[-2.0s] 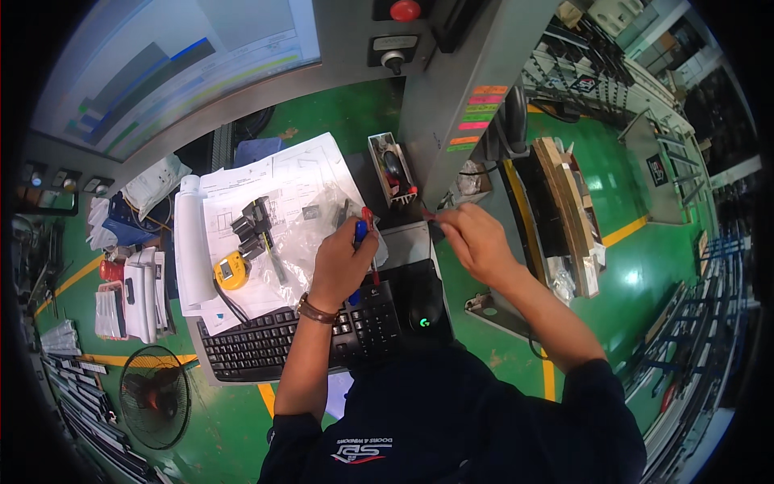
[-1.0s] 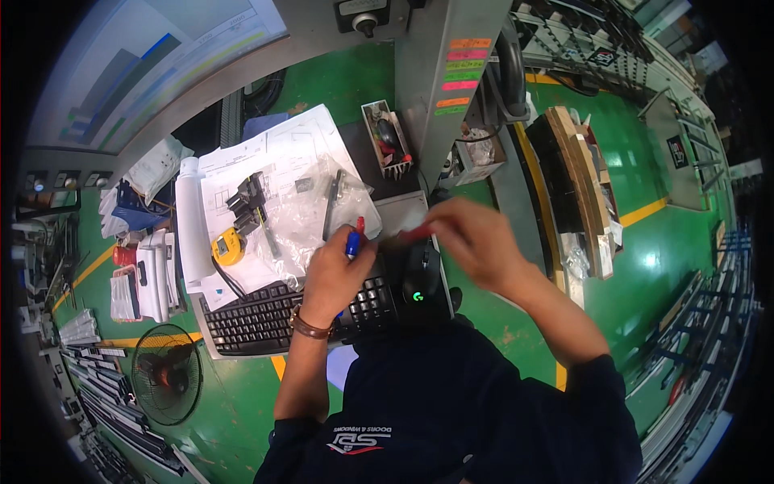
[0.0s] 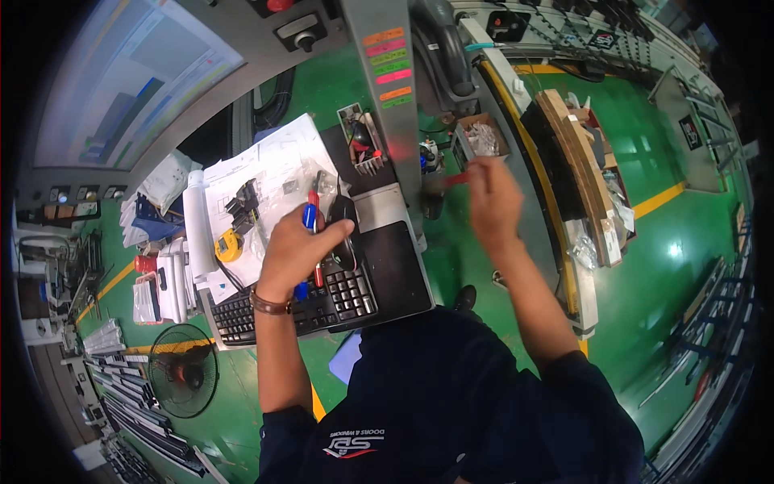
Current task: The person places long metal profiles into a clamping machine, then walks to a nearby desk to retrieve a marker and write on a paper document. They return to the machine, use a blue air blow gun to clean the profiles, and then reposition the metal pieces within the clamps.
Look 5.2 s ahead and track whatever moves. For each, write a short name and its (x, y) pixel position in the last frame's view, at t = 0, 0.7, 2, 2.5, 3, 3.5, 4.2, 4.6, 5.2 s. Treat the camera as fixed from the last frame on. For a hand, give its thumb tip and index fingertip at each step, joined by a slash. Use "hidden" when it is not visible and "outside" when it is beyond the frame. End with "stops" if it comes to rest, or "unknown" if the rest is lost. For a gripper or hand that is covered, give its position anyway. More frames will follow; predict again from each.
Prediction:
red-handled paintbrush: (455, 180) (414, 311) (436, 259) (191, 328) (197, 330) hidden hidden (404, 349) (515, 195)
blue marker: (306, 242) (330, 230) (375, 297) (338, 392) (310, 396) (315, 400) (335, 374) (364, 374) (450, 349)
red pen: (316, 238) (340, 230) (366, 276) (332, 383) (307, 387) (311, 392) (332, 368) (373, 377) (455, 344)
black computer mouse: (342, 232) (361, 236) (389, 253) stops
left hand: (346, 227)/(318, 236) (371, 227)/(342, 233) (393, 287)/(370, 296) (341, 383)/(343, 392) (307, 386)/(316, 395) (312, 391)/(323, 401) (339, 368)/(342, 376) (372, 361)/(370, 369) (460, 328)/(460, 333)
right hand: (474, 165)/(472, 160) (435, 279)/(425, 271) (459, 232)/(450, 225) (197, 326)/(196, 319) (180, 319)/(178, 310) (191, 351)/(189, 351) (256, 372)/(249, 370) (420, 348)/(422, 340) (544, 188)/(533, 179)

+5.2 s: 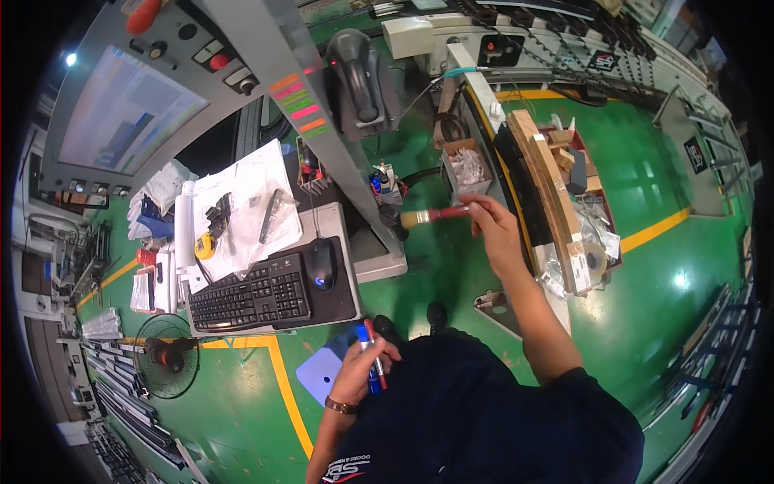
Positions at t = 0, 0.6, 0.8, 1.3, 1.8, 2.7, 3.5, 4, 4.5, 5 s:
red-handled paintbrush: (440, 214) (454, 194) (450, 284) hidden hidden hidden hidden hidden hidden (453, 261)
blue marker: (369, 358) (355, 315) (362, 289) (388, 268) (372, 286) (293, 290) (400, 175) (387, 184) stops
red pen: (376, 355) (367, 310) (376, 287) (404, 266) (394, 270) (300, 182) stops
left hand: (379, 340)/(383, 346) (363, 295)/(374, 299) (363, 267)/(374, 275) (406, 254)/(412, 256) (395, 268)/(409, 268) (294, 264)/(328, 257) (359, 276)/(384, 273) (346, 284)/(367, 278) (373, 289)/(391, 284) (386, 295)/(393, 281)
right hand: (471, 207)/(463, 199) (476, 177)/(477, 177) (445, 252)/(439, 255) (412, 249)/(416, 241) (387, 260)/(390, 252) (309, 227)/(319, 211) (413, 175)/(419, 168) (397, 193)/(404, 183) (408, 176)/(413, 168) (430, 212)/(423, 219)

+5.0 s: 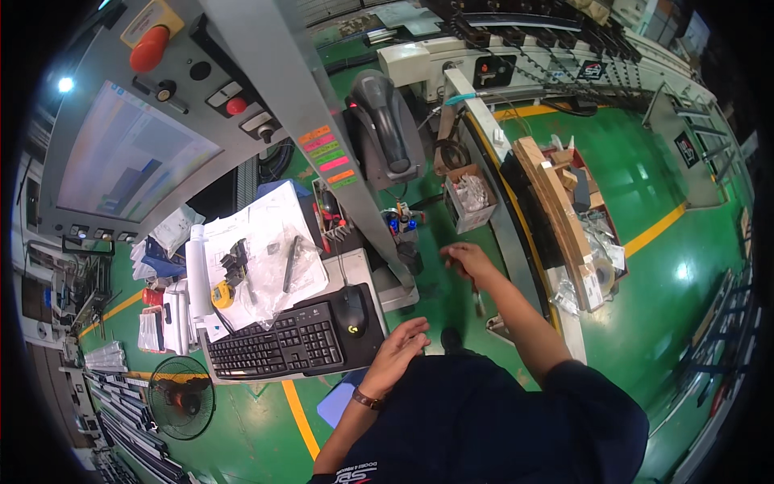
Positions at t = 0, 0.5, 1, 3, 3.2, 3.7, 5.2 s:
red-handled paintbrush: (475, 294) hidden hidden hidden hidden (473, 269) (452, 122)
thin dark metal tool: hidden (416, 209) (438, 267) (421, 209) (422, 208) hidden hidden
left hand: (420, 337)/(424, 321) (413, 364)/(413, 349) (428, 293)/(431, 289) (426, 373)/(420, 358) (423, 372)/(413, 358) (429, 376)/(416, 365) (376, 388)/(377, 391)
right hand: (451, 248)/(443, 254) (415, 219)/(412, 211) (447, 262)/(440, 259) (416, 216)/(415, 206) (423, 212)/(424, 202) (476, 236)/(473, 250) (468, 144)/(459, 133)

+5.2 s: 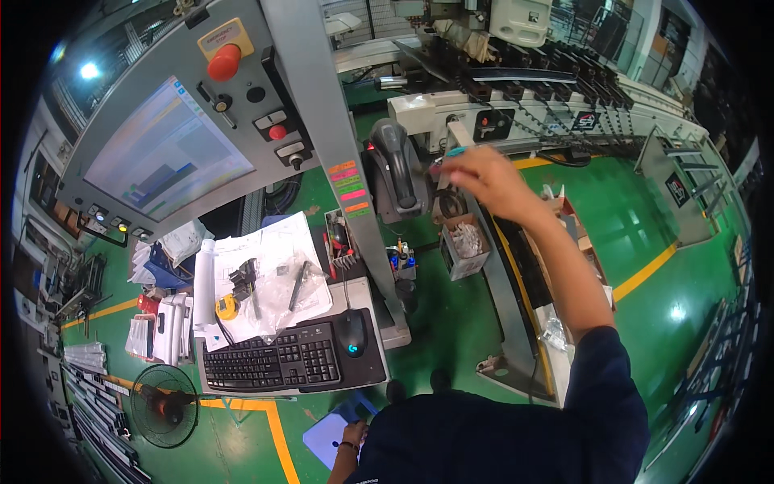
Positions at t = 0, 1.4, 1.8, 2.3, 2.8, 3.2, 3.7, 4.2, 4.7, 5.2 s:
red-handled paintbrush: (447, 169) (328, 251) (327, 251) (427, 268) (400, 252) (398, 255) (407, 252) hidden hidden hidden
left hand: (366, 421)/(366, 424) (320, 403)/(324, 405) (319, 390)/(323, 390) (338, 429)/(337, 427) (355, 440)/(352, 436) (340, 418)/(340, 415) (329, 416)/(326, 409) (341, 401)/(343, 409) (424, 443)/(415, 439) (510, 413)/(500, 412)
right hand: (459, 187)/(452, 178) (323, 276)/(322, 265) (325, 275)/(326, 261) (408, 274)/(408, 266) (401, 257)/(403, 246) (400, 265)/(406, 247) (434, 364)/(436, 361) (430, 348)/(429, 342) (534, 442)/(532, 437) (602, 448)/(599, 444)

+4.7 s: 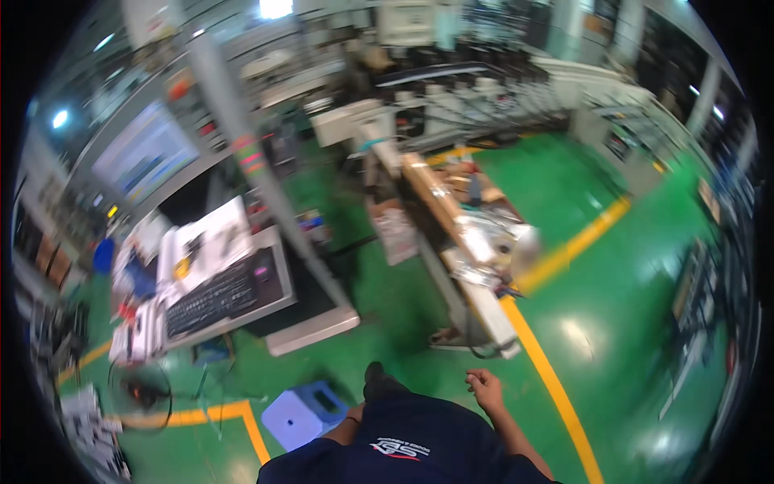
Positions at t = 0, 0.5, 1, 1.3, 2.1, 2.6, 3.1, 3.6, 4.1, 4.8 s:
left hand: (373, 405)/(366, 404) (455, 365)/(447, 368) (503, 374)/(496, 377) (541, 348)/(535, 351) (546, 243)/(543, 249) (537, 211)/(532, 216) (509, 182)/(506, 187) (462, 110)/(460, 115) (440, 81)/(437, 86) (441, 81)/(436, 87)
right hand: (470, 376)/(468, 373) (570, 386)/(567, 384) (576, 444)/(574, 445) (612, 388)/(610, 391) (620, 251)/(617, 255) (592, 198)/(591, 200) (532, 120)/(531, 124) (494, 79)/(494, 82) (424, 43)/(423, 42) (409, 39)/(409, 38)

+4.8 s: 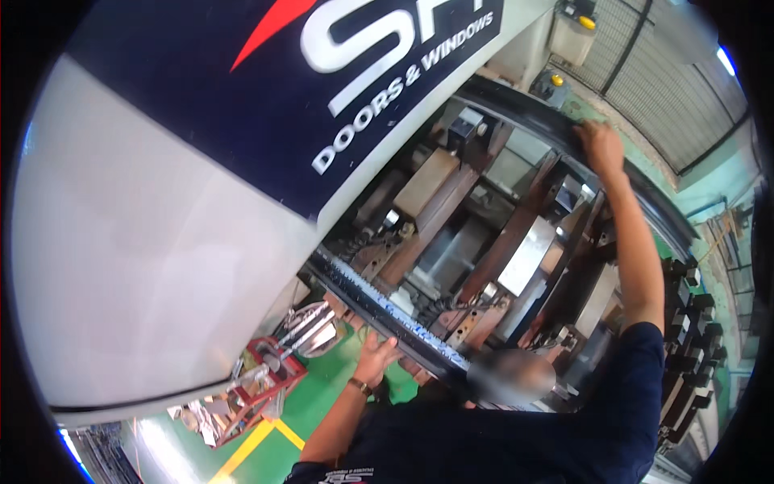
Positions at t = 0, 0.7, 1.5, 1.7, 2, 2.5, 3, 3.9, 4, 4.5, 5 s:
long black metal profile: (562, 133) (491, 290) (431, 308) (421, 300) (449, 295) (469, 279) stops
long black metal profile: (399, 327) (417, 345) (408, 334) (406, 324) (441, 307) stops
blue air blow gun: (221, 279) (221, 279) (221, 279) (221, 279) (221, 279) (227, 283) (213, 286) outside outside (316, 467) (307, 436)
left hand: (394, 340)/(387, 324) (398, 346)/(395, 336) (402, 348)/(398, 337) (403, 347)/(401, 337) (336, 322)/(341, 320) (237, 285)/(232, 289) (222, 285)/(223, 288) outside outside/(349, 477) (293, 422)/(292, 424) (293, 397)/(297, 394)
right hand: (577, 129)/(586, 129) (554, 347)/(565, 353) (469, 340)/(475, 338) (466, 342)/(475, 336) (480, 344)/(493, 334) (382, 434)/(384, 426) (379, 462)/(385, 455) outside outside (321, 469)/(329, 459) (314, 438)/(326, 431)

